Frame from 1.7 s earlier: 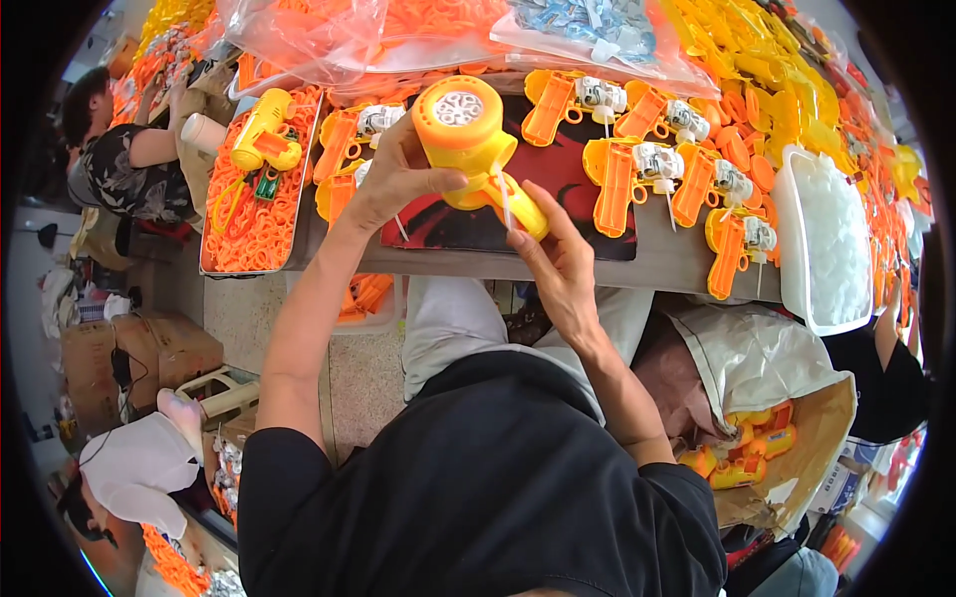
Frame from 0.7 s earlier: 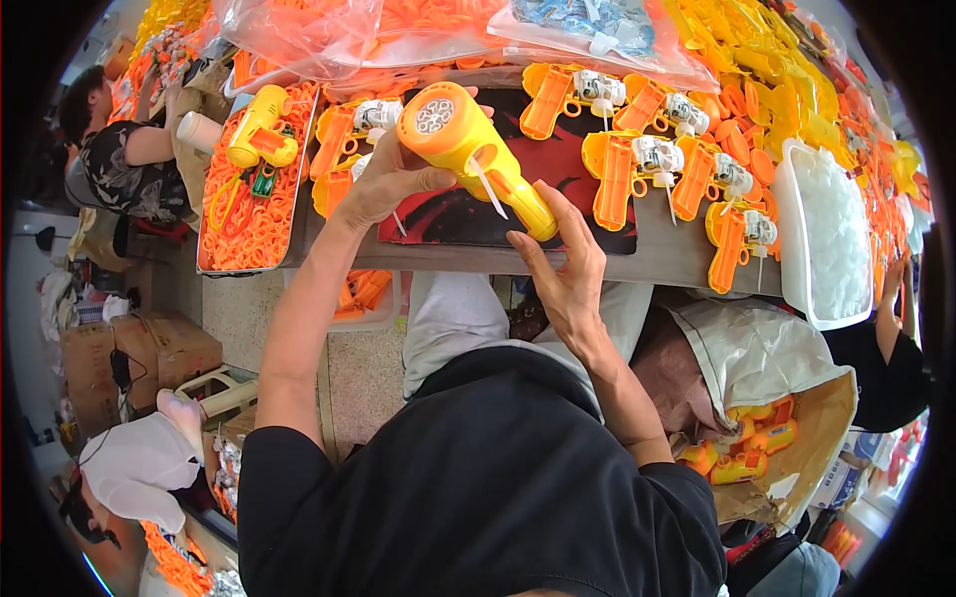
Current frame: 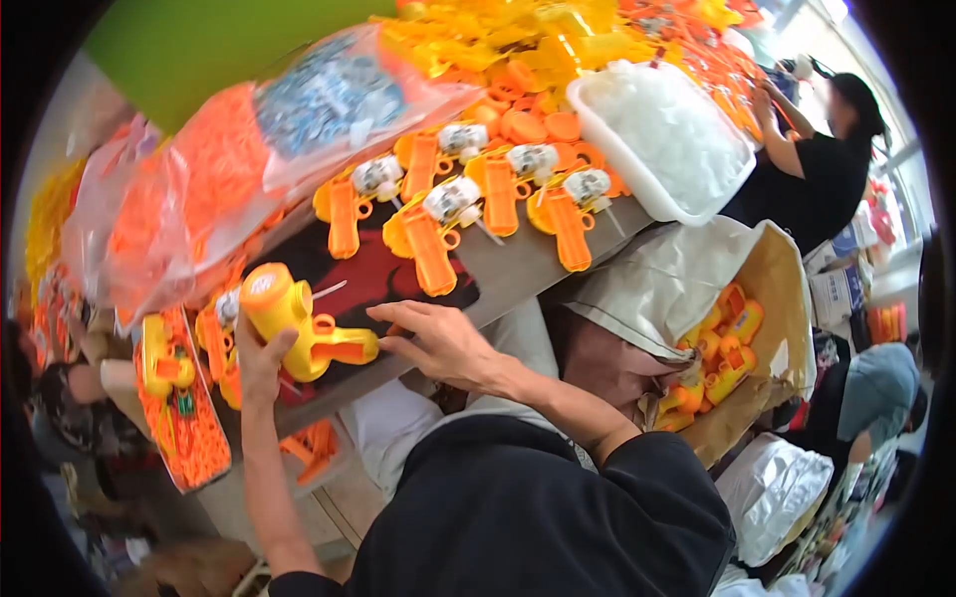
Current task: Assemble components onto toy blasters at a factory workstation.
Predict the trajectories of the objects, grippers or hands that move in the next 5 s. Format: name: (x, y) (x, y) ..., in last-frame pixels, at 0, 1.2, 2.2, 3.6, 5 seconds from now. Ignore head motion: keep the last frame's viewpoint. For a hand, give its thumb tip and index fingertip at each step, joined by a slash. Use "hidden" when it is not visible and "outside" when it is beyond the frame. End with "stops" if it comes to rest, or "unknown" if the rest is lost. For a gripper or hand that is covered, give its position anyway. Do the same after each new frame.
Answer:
yellow and orange toy blaster: (299, 331) (334, 306) (324, 302) (299, 311) (323, 309)
orange nozzle ring: (264, 287) (345, 298) (337, 279) hidden hidden
red-handled screwdriver: hidden (669, 73) (375, 298) hidden (695, 106)
yellow blaster shell half: (290, 337) (318, 318) (315, 312) (290, 314) (317, 313)
left hand: (291, 331)/(269, 287) (368, 334)/(329, 271) (348, 326)/(324, 256) (296, 293)/(283, 269) (334, 298)/(325, 259)
right hand: (388, 344)/(377, 311) (669, 69)/(670, 67) (413, 302)/(408, 284) (613, 75)/(629, 77) (398, 237)/(373, 218)

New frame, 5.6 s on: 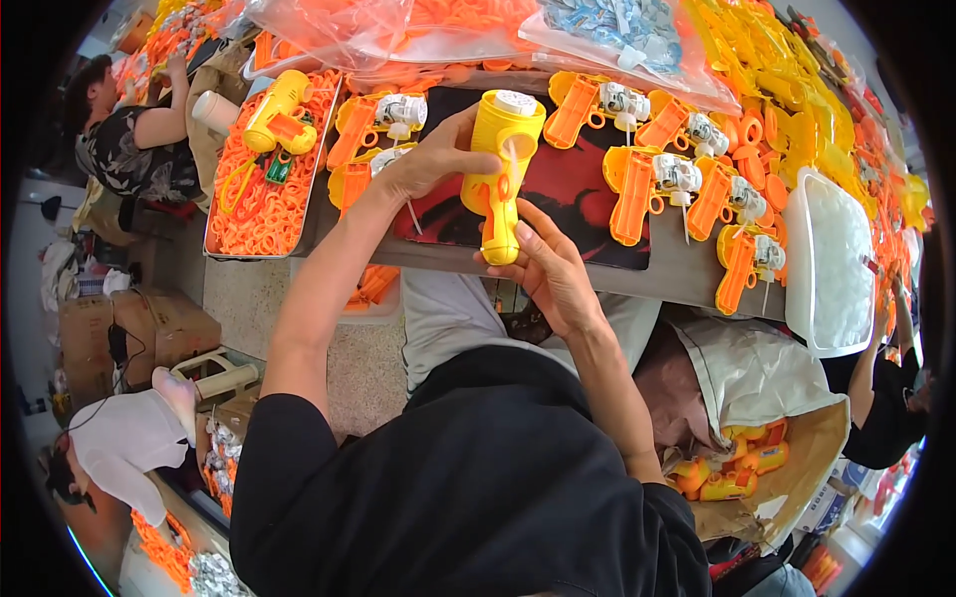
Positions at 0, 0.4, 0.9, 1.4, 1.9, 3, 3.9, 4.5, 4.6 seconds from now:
yellow and orange toy blaster: (500, 167) (501, 169) (492, 206) (486, 199) (487, 193) (497, 184) (500, 185) (490, 187) (490, 187)
yellow blaster shell half: (485, 164) (488, 163) (521, 198) (497, 180) (369, 225) (663, 265) (857, 311) (629, 188) (615, 179)
left hand: (498, 164)/(525, 116) (501, 190)/(524, 113) (516, 208)/(568, 173) (505, 192)/(555, 175) (336, 250)/(332, 235) (499, 231)/(516, 198) (490, 232)/(511, 195) (589, 249)/(596, 172) (605, 247)/(610, 159)
right hand: (524, 223)/(505, 201) (527, 223)/(518, 199) (572, 183)/(548, 171) (561, 191)/(543, 176) (554, 193)/(545, 173) (708, 301)/(705, 272) (836, 338)/(869, 337) (688, 228)/(663, 202) (646, 223)/(613, 201)

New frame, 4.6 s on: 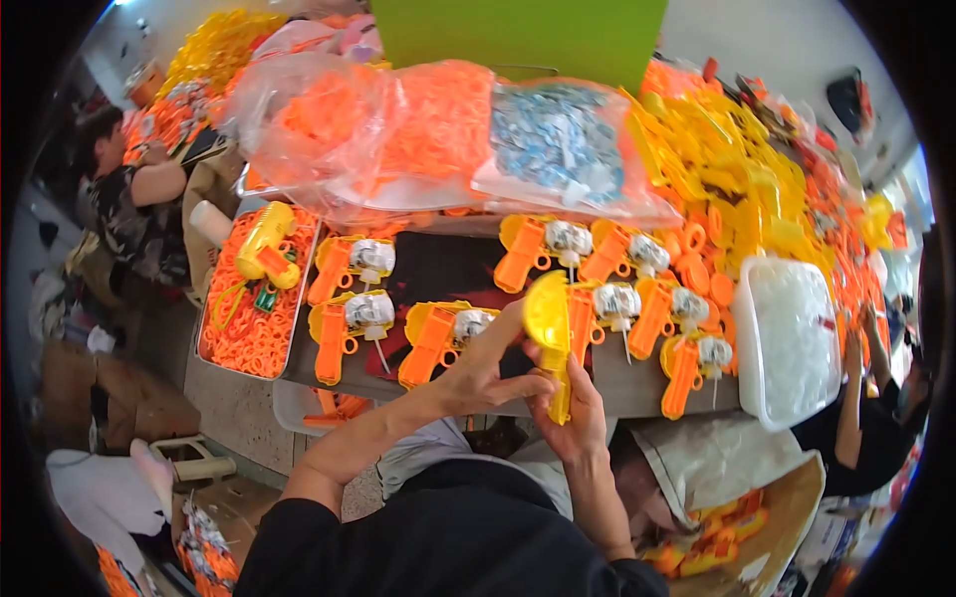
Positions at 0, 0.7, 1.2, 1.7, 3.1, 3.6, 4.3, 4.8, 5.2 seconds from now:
yellow blaster shell half: (550, 321) (591, 212) (587, 155) (426, 76) hidden hidden hidden hidden hidden
yellow blaster shell half: hidden (371, 66) (371, 66) (337, 58) (465, 327) (470, 323) (471, 331) (467, 327) (463, 340)
left hand: (541, 384)/(542, 307) (583, 265)/(585, 193) (368, 53)/(369, 51) (360, 53)/(362, 53) (464, 355)/(489, 301) (456, 347)/(485, 302) (448, 350)/(477, 307) (447, 354)/(479, 291) (450, 349)/(454, 302)
right hand: (581, 354)/(552, 337) (590, 310)/(569, 281) (600, 238)/(601, 219) (474, 121)/(466, 109) (520, 360)/(530, 304) (494, 346)/(512, 282) (493, 354)/(504, 291) (477, 339)/(500, 290) (489, 366)/(507, 320)

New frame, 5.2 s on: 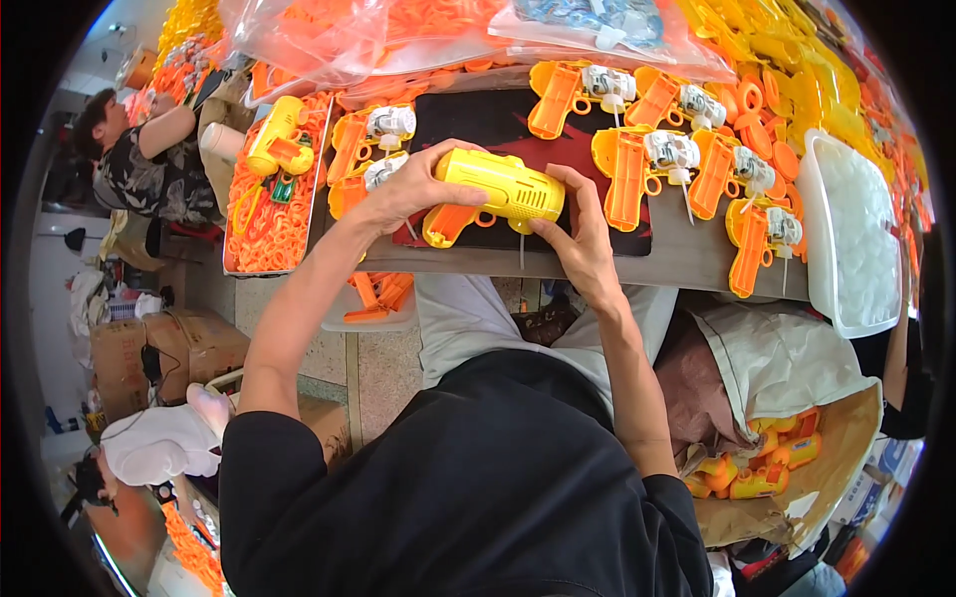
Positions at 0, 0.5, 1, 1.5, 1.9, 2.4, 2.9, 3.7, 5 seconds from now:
yellow and orange toy blaster: (490, 191) (506, 209) (506, 201) (460, 143) (450, 172) (465, 163) (498, 182) (235, 197) (248, 205)
yellow blaster shell half: (500, 191) (508, 218) (507, 215) (445, 152) (435, 187) (454, 175) (488, 179) (233, 198) (238, 202)
left hand: (485, 202)/(488, 155) (502, 242)/(508, 176) (484, 237)/(484, 158) (483, 185)/(465, 115) (451, 212)/(429, 102) (449, 221)/(450, 82) (501, 186)/(477, 126) (262, 193)/(229, 173) (499, 128)/(534, 36)
right hand: (534, 224)/(550, 171) (529, 217)/(530, 171) (518, 236)/(544, 154) (532, 219)/(541, 164) (535, 237)/(543, 179) (534, 233)/(554, 181) (556, 225)/(545, 211) (539, 237)/(527, 230) (612, 47)/(563, 51)

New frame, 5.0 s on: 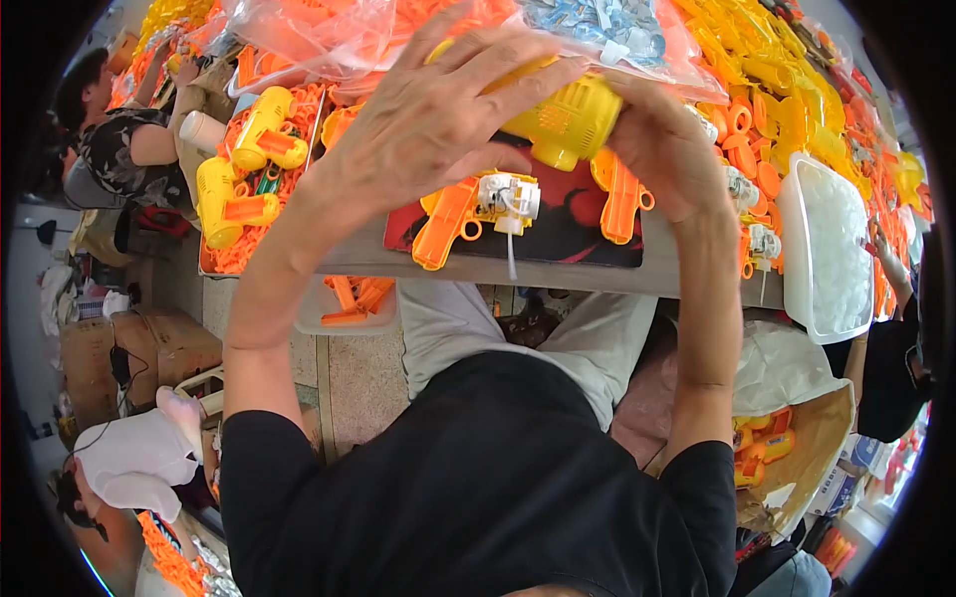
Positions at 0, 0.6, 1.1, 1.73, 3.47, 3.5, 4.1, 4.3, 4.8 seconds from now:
yellow and orange toy blaster: (471, 206) (463, 222) (470, 218) (472, 217) (487, 215) (485, 215) (507, 223) (496, 216) (483, 212)
yellow blaster shell half: (553, 107) (494, 206) (496, 204) (498, 210) (494, 220) (492, 220) (501, 234) (492, 229) (482, 231)
left hand: (511, 146)/(565, 59) (479, 230)/(515, 175) (472, 225)/(506, 176) (461, 231)/(505, 178) (471, 216)/(467, 166) (473, 223)/(469, 174) (506, 244)/(500, 180) (496, 249)/(485, 178) (459, 255)/(455, 160)
right hand: (631, 75)/(582, 72) (525, 236)/(535, 161) (521, 237)/(529, 165) (516, 239)/(534, 167) (507, 246)/(528, 198) (503, 247)/(525, 199) (491, 244)/(511, 182) (507, 247)/(525, 176) (495, 252)/(518, 169)

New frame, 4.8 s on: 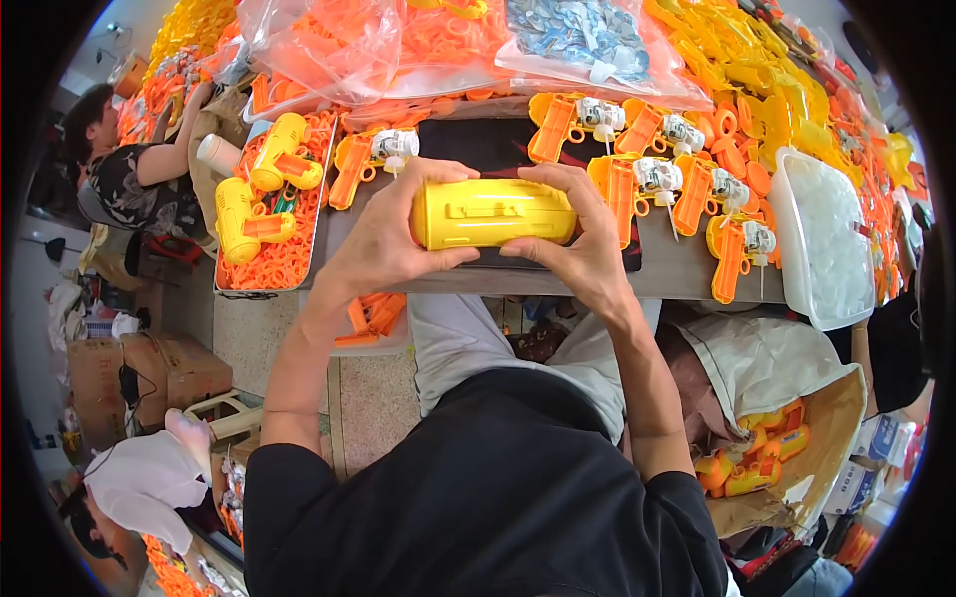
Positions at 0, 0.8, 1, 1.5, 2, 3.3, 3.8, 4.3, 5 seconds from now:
yellow and orange toy blaster: (493, 212) (538, 183) (537, 184) (527, 173) (462, 173) (285, 92) (295, 116) stops
yellow blaster shell half: (493, 228) (537, 194) (535, 195) (526, 189) (447, 174) hidden (284, 111) stops
yellow and orange toy blaster: (367, 155) (367, 155) (367, 155) (367, 155) (367, 155) (367, 155) (375, 151) (451, 190) (482, 214)
left hand: (471, 255)/(466, 167) (535, 229)/(555, 144) (541, 230)/(559, 144) (527, 214)/(512, 152) (469, 184)/(454, 123) (306, 90)/(278, 71) (372, 178)/(398, 132) (444, 215)/(483, 164) (537, 165)/(592, 123)
right hand: (504, 252)/(523, 174) (556, 189)/(576, 190) (553, 189)/(576, 187) (522, 186)/(533, 134) (528, 235)/(533, 192) (539, 237)/(534, 220) (569, 212)/(562, 189) (720, 97)/(718, 84) (552, 63)/(517, 79)

